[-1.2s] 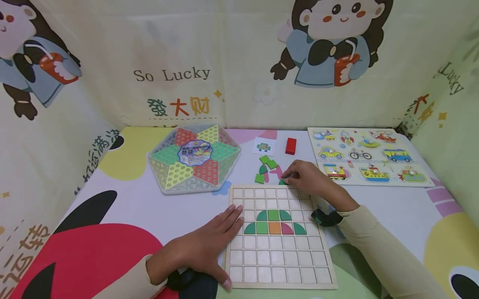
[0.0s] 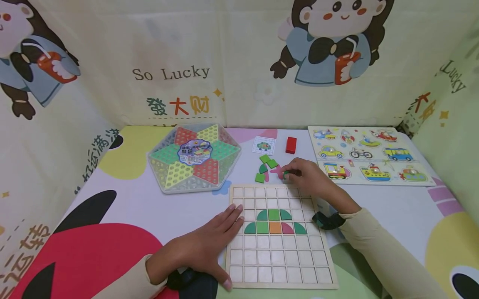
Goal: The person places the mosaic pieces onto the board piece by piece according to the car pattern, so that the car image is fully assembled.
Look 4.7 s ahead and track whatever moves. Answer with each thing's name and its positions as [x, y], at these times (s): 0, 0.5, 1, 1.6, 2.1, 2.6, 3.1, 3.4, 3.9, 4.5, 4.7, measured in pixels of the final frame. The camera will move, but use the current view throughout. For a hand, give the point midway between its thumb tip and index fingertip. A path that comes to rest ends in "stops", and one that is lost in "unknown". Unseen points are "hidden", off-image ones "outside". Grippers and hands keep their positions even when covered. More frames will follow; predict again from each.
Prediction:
dark green quarter-circle tile: [286, 175] [282, 182] [267, 204] [254, 227] [249, 240] stops
right hand: [284, 176] [280, 183] [266, 204] [251, 229] [247, 241] [246, 241] [245, 246] [246, 244] [252, 218] [262, 187] [264, 182]

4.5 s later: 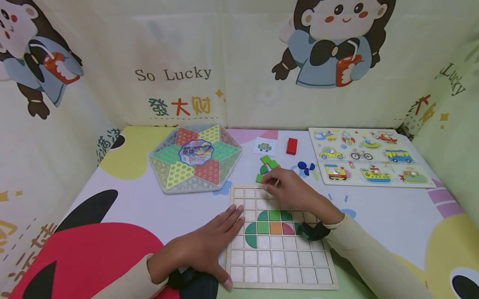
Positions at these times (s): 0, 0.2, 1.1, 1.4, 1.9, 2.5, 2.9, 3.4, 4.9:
light green square tile: [259, 179] [259, 179] [258, 178] [258, 178] [258, 177] [267, 190] [268, 197] [267, 212] [263, 242]
right hand: [263, 188] [265, 182] [256, 178] [257, 180] [258, 177] [265, 191] [266, 198] [266, 214] [261, 245]

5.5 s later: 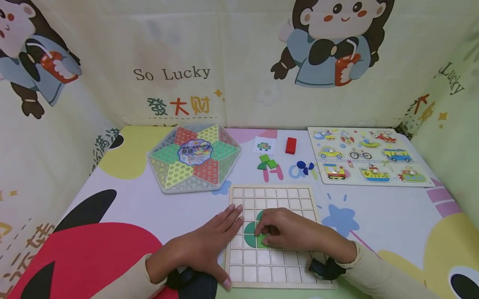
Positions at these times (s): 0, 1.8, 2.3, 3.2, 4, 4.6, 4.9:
light green square tile: [272, 164] [272, 164] [272, 164] [272, 163] [272, 166] [272, 167] [273, 173]
right hand: [259, 243] [276, 168] [277, 159] [271, 163] [270, 168] [270, 167] [272, 173]

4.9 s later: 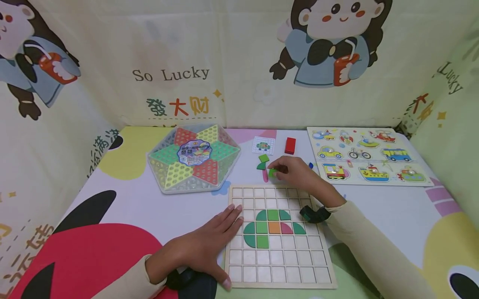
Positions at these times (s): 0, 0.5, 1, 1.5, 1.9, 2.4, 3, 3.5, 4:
light green square tile: [272, 174] [275, 193] [276, 212] [277, 226] [274, 240] stops
right hand: [271, 174] [275, 193] [275, 212] [277, 228] [274, 242] [273, 244] [272, 240] [266, 229] [263, 198]

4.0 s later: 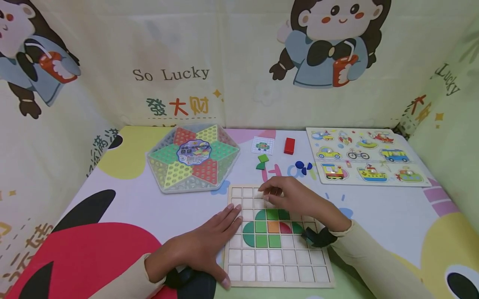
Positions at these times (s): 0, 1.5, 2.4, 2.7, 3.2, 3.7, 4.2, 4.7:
light green square tile: [263, 158] [262, 159] [263, 159] [264, 161] [263, 163] [264, 164] [271, 165] [274, 173]
right hand: [262, 197] [264, 155] [263, 159] [265, 160] [264, 163] [266, 162] [272, 163] [274, 172]

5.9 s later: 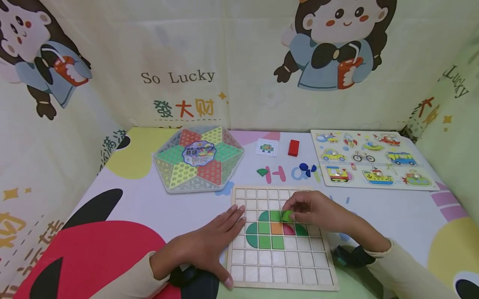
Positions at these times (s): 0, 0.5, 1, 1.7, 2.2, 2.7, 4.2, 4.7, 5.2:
light green square tile: [288, 216] [287, 236] [290, 244] stops
dark green quarter-circle tile: [262, 172] [262, 172] [262, 172] [262, 172] [262, 172] [262, 172] [264, 172] [271, 173] [278, 175]
right hand: [287, 217] [288, 237] [289, 246] [287, 240] [284, 204] [269, 174] [264, 176] [271, 175] [278, 177]

